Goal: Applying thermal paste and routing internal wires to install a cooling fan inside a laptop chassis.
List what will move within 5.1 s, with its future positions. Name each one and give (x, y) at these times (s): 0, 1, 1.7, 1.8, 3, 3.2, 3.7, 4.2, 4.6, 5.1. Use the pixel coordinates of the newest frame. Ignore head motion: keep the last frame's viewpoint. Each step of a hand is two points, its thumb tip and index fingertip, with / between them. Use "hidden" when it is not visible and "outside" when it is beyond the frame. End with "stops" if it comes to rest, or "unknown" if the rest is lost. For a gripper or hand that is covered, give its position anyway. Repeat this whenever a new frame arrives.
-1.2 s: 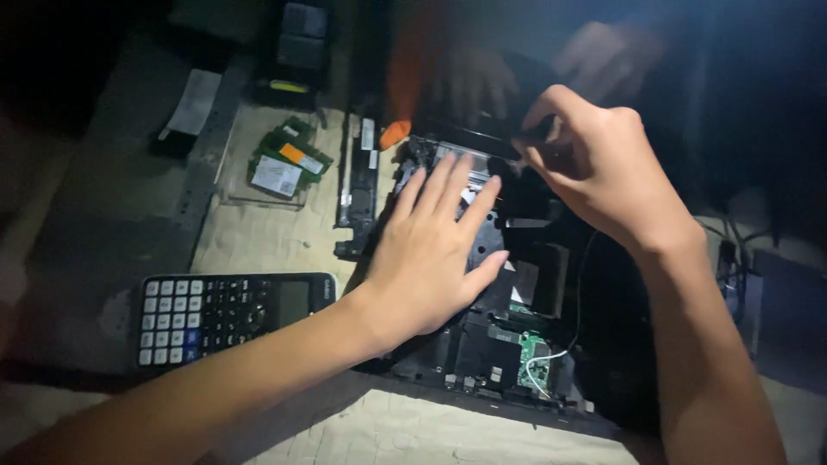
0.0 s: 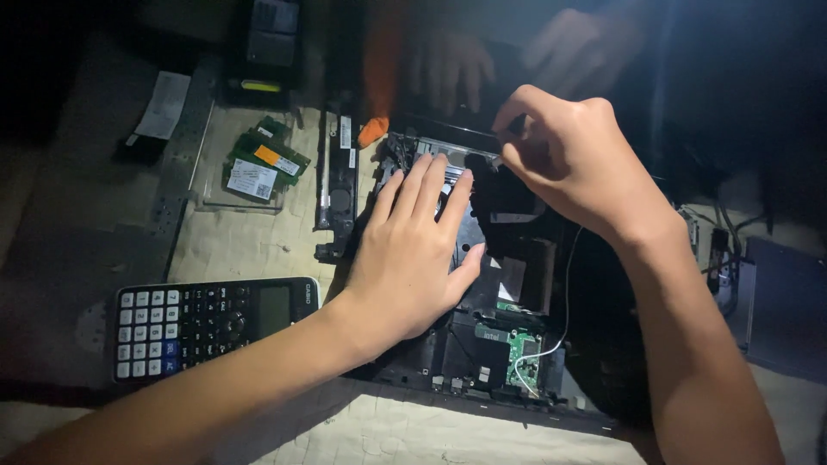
small screwdriver: (514, 132) (475, 137) (496, 121) (491, 119) (504, 136) (501, 123) (499, 149) (497, 151) (501, 135) (515, 150)
left hand: (481, 244)/(469, 174) (479, 254)/(453, 201) (476, 248)/(454, 204) (478, 250)/(451, 211) (479, 246)/(464, 185) (478, 247)/(460, 190) (477, 247)/(463, 183) (473, 248)/(459, 192) (477, 246)/(465, 182) (479, 245)/(465, 182)
right hand: (506, 150)/(504, 138) (485, 143)/(479, 124) (488, 126)/(487, 120) (489, 135)/(481, 117) (527, 169)/(487, 111) (482, 122)/(502, 120) (478, 128)/(526, 139) (494, 137)/(511, 141) (503, 148)/(495, 129) (489, 146)/(511, 143)

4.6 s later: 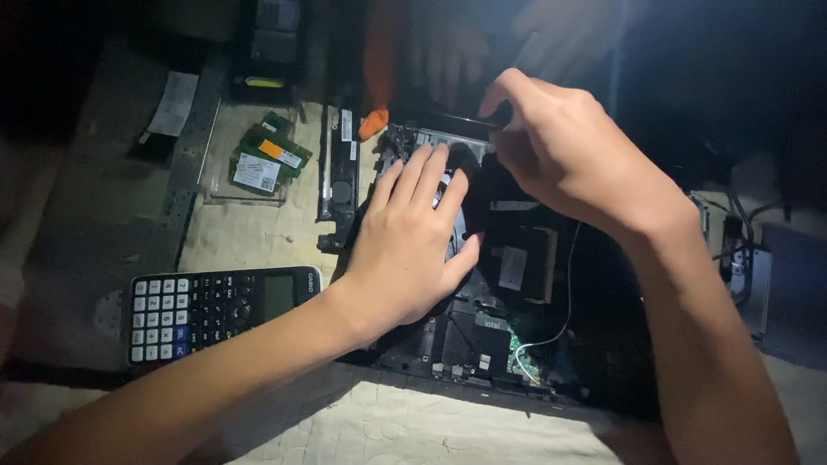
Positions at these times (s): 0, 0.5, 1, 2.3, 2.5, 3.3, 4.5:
small screwdriver: (500, 123) (515, 138) (501, 124) (482, 138) (481, 139) (496, 144) hidden
left hand: (479, 235)/(466, 171) (482, 234)/(467, 171) (480, 236)/(463, 177) (480, 237)/(467, 168) (480, 238)/(463, 170) (480, 236)/(462, 175) (481, 246)/(440, 165)
right hand: (503, 136)/(494, 117) (489, 134)/(511, 131) (508, 156)/(487, 122) (495, 150)/(511, 158) (519, 186)/(510, 155) (525, 134)/(509, 127) (320, 201)/(333, 179)

